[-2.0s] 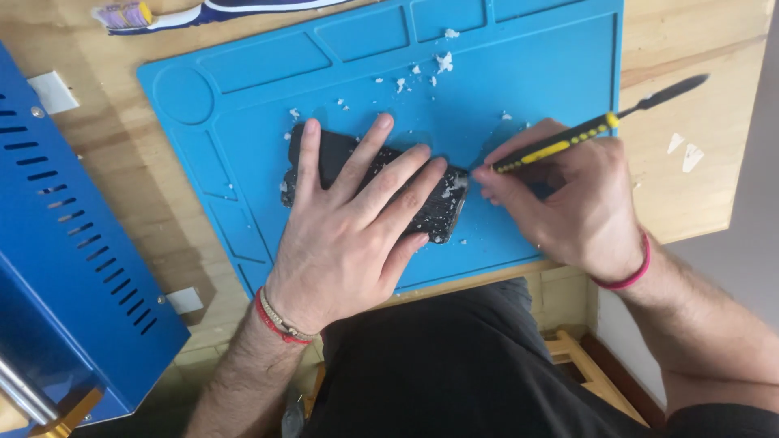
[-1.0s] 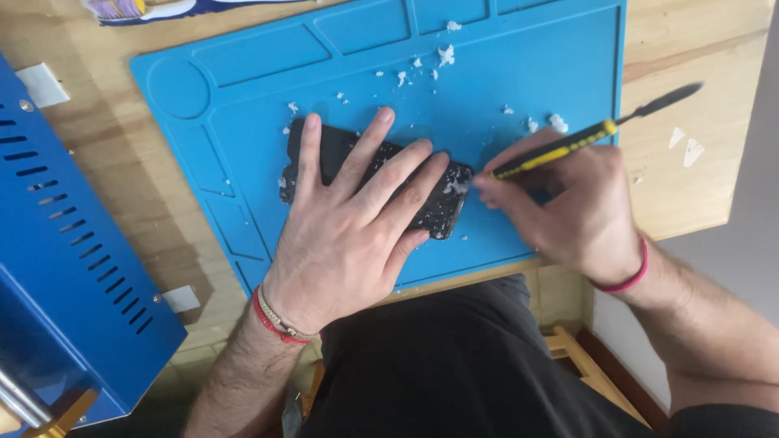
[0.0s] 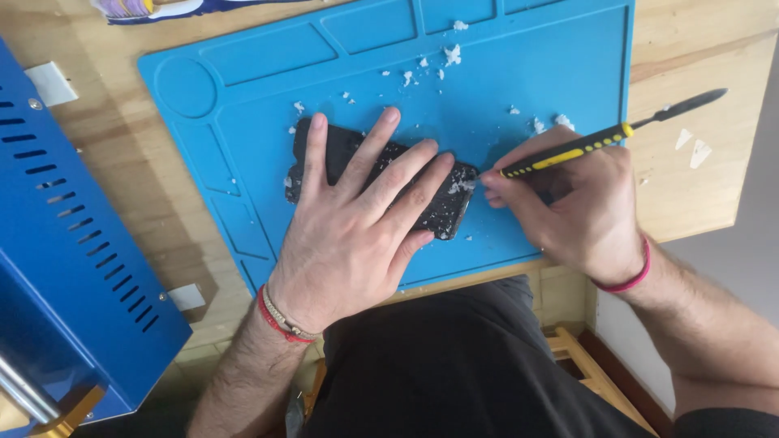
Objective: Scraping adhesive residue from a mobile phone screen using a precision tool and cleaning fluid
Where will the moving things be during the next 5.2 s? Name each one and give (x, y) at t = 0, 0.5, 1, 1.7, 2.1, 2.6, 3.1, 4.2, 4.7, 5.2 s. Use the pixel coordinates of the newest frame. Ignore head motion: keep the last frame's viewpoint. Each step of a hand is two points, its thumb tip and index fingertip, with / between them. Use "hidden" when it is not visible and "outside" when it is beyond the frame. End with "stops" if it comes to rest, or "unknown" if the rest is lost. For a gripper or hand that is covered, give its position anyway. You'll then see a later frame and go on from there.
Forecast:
yellow and black metal spudger: (595, 141) (604, 142) (544, 191) (553, 205) (563, 205) (606, 132) (599, 134) (559, 154) (684, 89) (446, 83)
left hand: (436, 235)/(448, 160) (437, 237)/(449, 160) (438, 234)/(449, 161) (440, 235)/(448, 162) (442, 235)/(449, 161) (438, 239)/(448, 160) (437, 239)/(447, 161) (438, 239)/(446, 162) (463, 265)/(450, 162) (466, 305)/(443, 212)
right hand: (483, 176)/(494, 171) (489, 174)/(500, 168) (458, 223)/(470, 213) (463, 227)/(473, 226) (463, 227)/(474, 220) (488, 157)/(503, 149) (484, 169)/(496, 163) (460, 191)/(471, 180) (550, 141)/(532, 138) (438, 168)/(436, 147)

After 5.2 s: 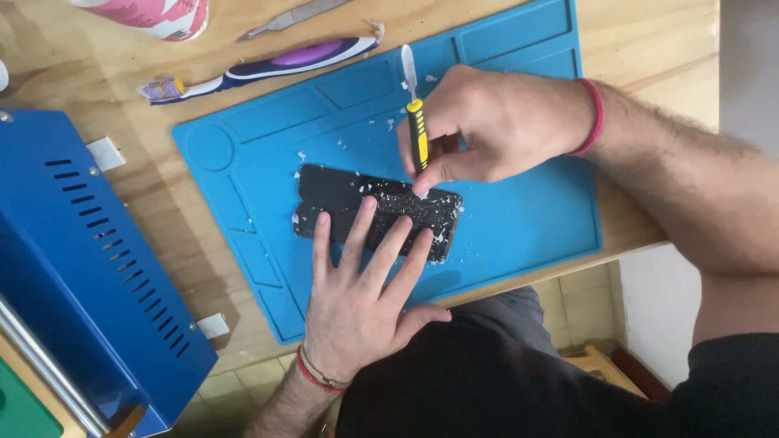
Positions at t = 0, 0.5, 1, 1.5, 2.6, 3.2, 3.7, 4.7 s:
black phone screen: (377, 213) (378, 212) (377, 212) (378, 212) (376, 210) (376, 212) (364, 228) (400, 241)
yellow and black metal spudger: (417, 128) (423, 131) (424, 145) (420, 128) (426, 141) (425, 67) (551, 181) (477, 116)
left hand: (456, 319)/(430, 236) (457, 312)/(430, 234) (457, 313)/(430, 233) (457, 311)/(430, 233) (457, 310)/(428, 232) (446, 321)/(416, 240) (477, 256)/(454, 244) (380, 285)/(305, 211)
right hand: (417, 198)/(415, 180) (421, 195)/(433, 186) (437, 205)/(447, 198) (413, 195)/(416, 185) (431, 199)/(455, 187) (435, 147)/(479, 129) (473, 237)/(474, 236) (388, 339)/(368, 230)

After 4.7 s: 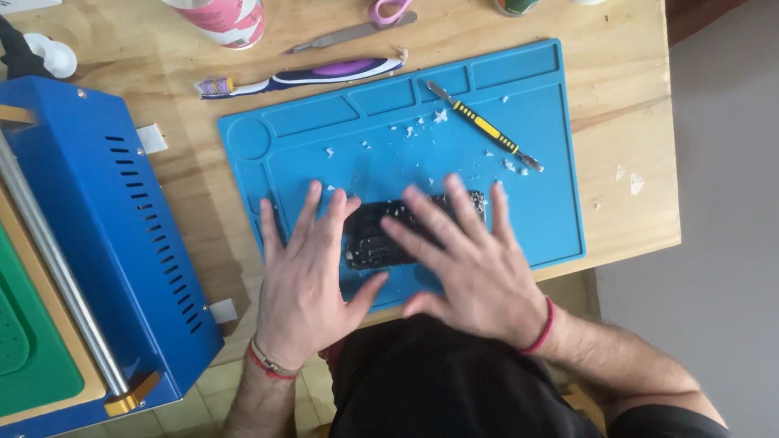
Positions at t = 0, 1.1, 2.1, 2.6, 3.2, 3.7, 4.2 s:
small clear bottle with green label: (516, 6) (516, 6) (586, 69) (450, 369) (426, 383) (442, 348) (458, 311)
white bottle cap: hidden hidden (701, 38) (524, 242) (401, 383) (399, 371) (396, 351)
left hand: (392, 271)/(336, 193) (389, 267)/(332, 195) (336, 308)/(298, 250) (427, 401)/(472, 379) (445, 417)/(463, 376) (464, 395)/(438, 401) (383, 402)/(418, 302)
right hand: (398, 320)/(385, 220) (446, 302)/(447, 208) (557, 89)/(558, 73) (427, 398)/(427, 374) (435, 412)/(401, 361) (424, 361)/(430, 359) (421, 312)/(422, 289)

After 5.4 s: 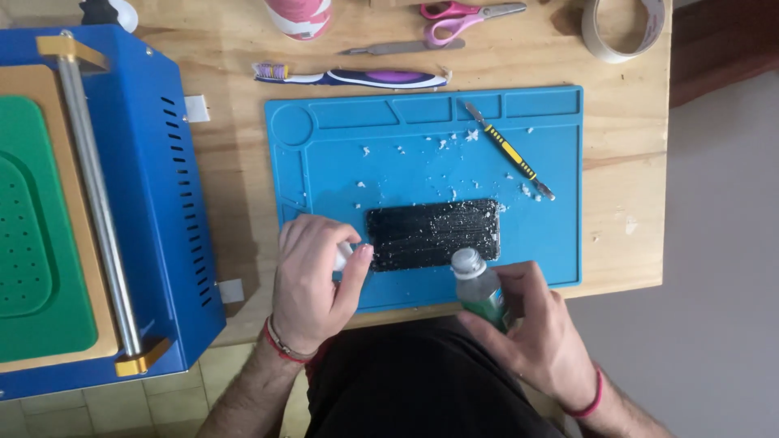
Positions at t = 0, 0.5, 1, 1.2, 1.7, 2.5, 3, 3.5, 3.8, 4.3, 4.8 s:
small clear bottle with green label: (481, 296) (467, 280) (470, 277) (517, 263) (518, 260) (513, 288) (452, 333) (437, 407) (437, 402) (539, 44) (526, 57)
white bottle cap: (342, 255) (339, 256) (340, 254) (341, 254) (329, 233) (382, 270) (418, 333) (387, 368) (372, 386) hidden hidden
left hand: (364, 248)/(357, 246) (362, 247)/(357, 246) (363, 247)/(358, 245) (365, 250)/(358, 243) (329, 245)/(341, 206) (402, 285)/(382, 256) (409, 349)/(436, 345) (459, 397)/(492, 365) (395, 416)/(456, 386) (408, 260)/(381, 197) (398, 268)/(386, 188)
right hand: (463, 321)/(491, 279) (445, 295)/(468, 252) (448, 292)/(473, 253) (493, 277)/(521, 245) (494, 273)/(523, 239) (493, 303)/(514, 267) (455, 368)/(427, 304) (442, 375)/(404, 386) (445, 379)/(405, 335) (520, 57)/(551, 27) (461, 239)/(485, 200)

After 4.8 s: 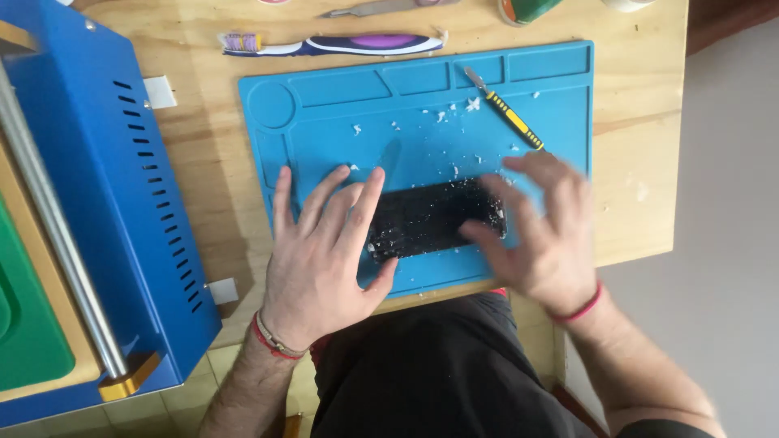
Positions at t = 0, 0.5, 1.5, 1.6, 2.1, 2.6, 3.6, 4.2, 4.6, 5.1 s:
left hand: (397, 256)/(378, 172) (418, 271)/(380, 194) (404, 279)/(389, 191) (411, 279)/(391, 192) (410, 278)/(408, 209) (409, 280)/(407, 208) (415, 274)/(405, 208) stops
right hand: (462, 221)/(487, 178) (424, 309)/(424, 223) (421, 354)/(410, 271) (473, 301)/(465, 233) (476, 287)/(476, 215) (447, 304)/(448, 223) (451, 273)/(457, 176) (434, 302)/(429, 204) (469, 278)/(467, 191) (452, 300)/(449, 205)

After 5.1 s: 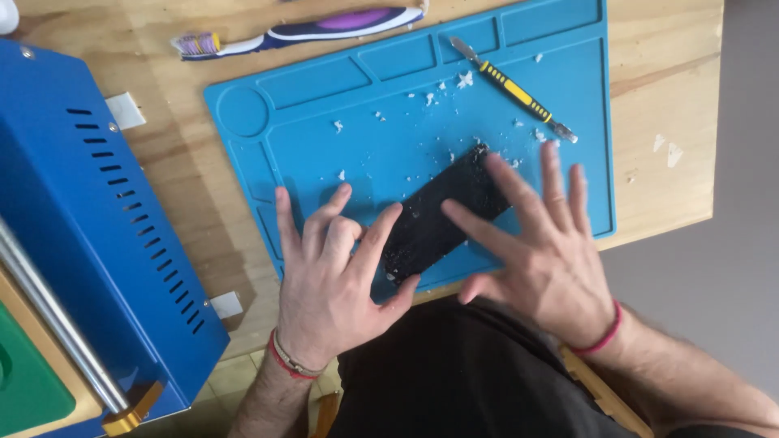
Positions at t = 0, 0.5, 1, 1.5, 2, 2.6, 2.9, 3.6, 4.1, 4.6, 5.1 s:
left hand: (417, 272)/(397, 206) (415, 272)/(392, 207) (418, 272)/(391, 208) (419, 274)/(388, 211) (429, 275)/(372, 216) (424, 275)/(376, 210) (427, 280)/(376, 210) (422, 277)/(377, 193) (418, 269)/(392, 200) stops
right hand: (456, 303)/(445, 200) (454, 305)/(438, 205) (438, 308)/(425, 209) (418, 315)/(404, 212) (411, 306)/(400, 200) (399, 342)/(379, 238) (388, 333)/(374, 228) (393, 351)/(372, 245) (449, 299)/(439, 197) (450, 340)/(428, 242) (511, 106)/(531, 53)

